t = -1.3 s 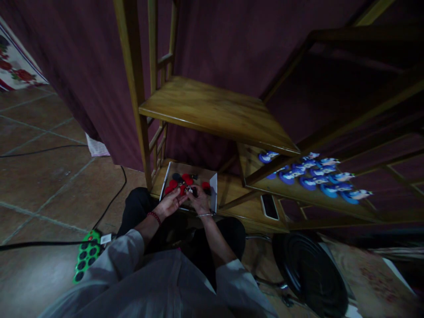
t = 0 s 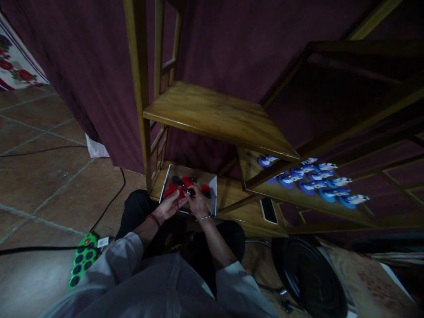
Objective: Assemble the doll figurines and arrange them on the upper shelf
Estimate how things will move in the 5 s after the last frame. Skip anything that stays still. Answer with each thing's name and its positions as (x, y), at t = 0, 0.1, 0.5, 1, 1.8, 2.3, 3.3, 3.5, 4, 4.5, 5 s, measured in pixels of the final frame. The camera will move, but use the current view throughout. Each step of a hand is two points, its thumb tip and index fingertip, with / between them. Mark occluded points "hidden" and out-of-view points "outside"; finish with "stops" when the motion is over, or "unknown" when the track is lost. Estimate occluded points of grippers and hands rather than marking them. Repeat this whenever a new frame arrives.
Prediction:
black-haired doll figurine in red: (190, 192) (190, 192) (193, 191) (206, 190) (212, 194) (211, 194) stops
round red doll base: (181, 193) (181, 192) (183, 191) (192, 189) (197, 193) stops
left hand: (180, 191)/(181, 190) (179, 191)/(182, 191) (180, 189)/(183, 190) (190, 187)/(192, 187) (193, 187)/(196, 187) (193, 187)/(195, 188) (193, 187)/(195, 188) (193, 187)/(195, 188) (194, 190)/(195, 190) (194, 190)/(193, 192) (194, 192)/(197, 189)
right hand: (187, 194)/(187, 189) (187, 194)/(187, 189) (189, 192)/(191, 187) (200, 192)/(203, 186) (206, 196)/(208, 189) (205, 198)/(207, 190) (204, 197)/(204, 188) stops

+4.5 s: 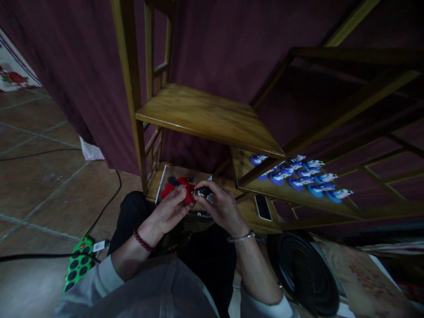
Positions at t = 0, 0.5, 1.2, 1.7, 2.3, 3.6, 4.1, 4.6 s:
black-haired doll figurine in red: (201, 192) (202, 190) (202, 192) (203, 193) (200, 193) (197, 179) (198, 176) (199, 171)
round red doll base: (189, 194) (189, 193) (189, 193) (189, 194) (189, 195) (193, 189) (196, 187) (196, 182)
left hand: (187, 189)/(186, 191) (187, 190)/(191, 187) (189, 195)/(190, 186) (191, 195)/(191, 187) (190, 193)/(192, 191) (192, 187)/(192, 176) (193, 184)/(194, 173) (193, 179)/(193, 167)
right hand: (196, 196)/(195, 189) (196, 194)/(196, 187) (195, 194)/(196, 188) (196, 195)/(196, 188) (196, 197)/(194, 188) (197, 187)/(199, 171) stops

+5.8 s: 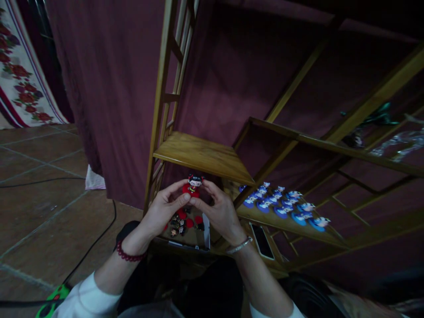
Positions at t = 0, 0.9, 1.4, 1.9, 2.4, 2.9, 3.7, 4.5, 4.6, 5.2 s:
black-haired doll figurine in red: (194, 183) (194, 153) (193, 144) (190, 142) (188, 137) stops
round red doll base: (191, 193) (192, 163) (192, 153) (190, 149) (188, 144) stops
left hand: (190, 195)/(191, 179) (191, 167)/(192, 153) (185, 155)/(188, 150) (187, 156)/(189, 150) (191, 152)/(187, 148) (190, 148)/(189, 146) stops
right hand: (190, 199)/(194, 181) (188, 169)/(191, 152) (189, 157)/(192, 144) (187, 152)/(190, 142) (186, 146)/(189, 137) (186, 144)/(188, 135) (187, 144)/(189, 134) (188, 145)/(187, 137) (187, 144)/(186, 138) (187, 144)/(191, 136)

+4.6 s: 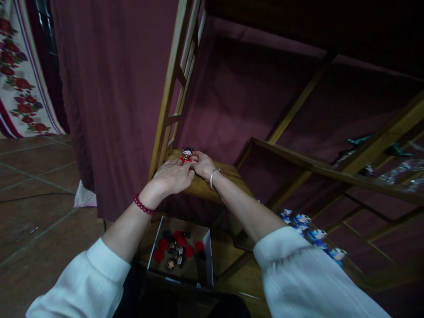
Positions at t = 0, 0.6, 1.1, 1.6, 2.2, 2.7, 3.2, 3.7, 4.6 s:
left hand: (193, 171)/(190, 168) (191, 171)/(189, 169) (194, 178)/(194, 176) (201, 200)/(205, 198) (192, 232)/(199, 229) (177, 259)/(180, 257) (169, 272)/(174, 263) (170, 269)/(175, 262) (174, 262)/(177, 255)
right hand: (187, 165)/(187, 158) (187, 165)/(192, 157) (196, 172)/(193, 162) (210, 195)/(198, 183) (203, 232)/(191, 218) (185, 252)/(180, 247) (181, 263)/(182, 258) (180, 264)/(181, 260) (178, 261)/(176, 251)

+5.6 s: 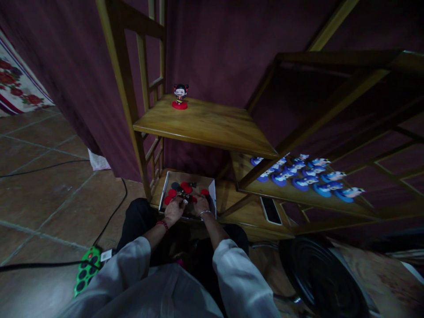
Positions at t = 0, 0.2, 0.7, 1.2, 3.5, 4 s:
dark-haired doll figurine: (185, 201) (185, 199) (190, 201) (194, 205) (195, 202) (194, 199)
round red doll base: (194, 200) (195, 200) hidden hidden (189, 199) (186, 197)
left hand: (184, 203)/(184, 201) (184, 203)/(184, 201) (187, 203)/(188, 198) (189, 207)/(193, 200) (188, 202)/(189, 195) (188, 203)/(188, 191)
right hand: (195, 203)/(192, 196) (195, 204)/(192, 199) (191, 206)/(191, 198) (194, 202)/(194, 201) (195, 196)/(195, 198) (193, 194)/(194, 197)

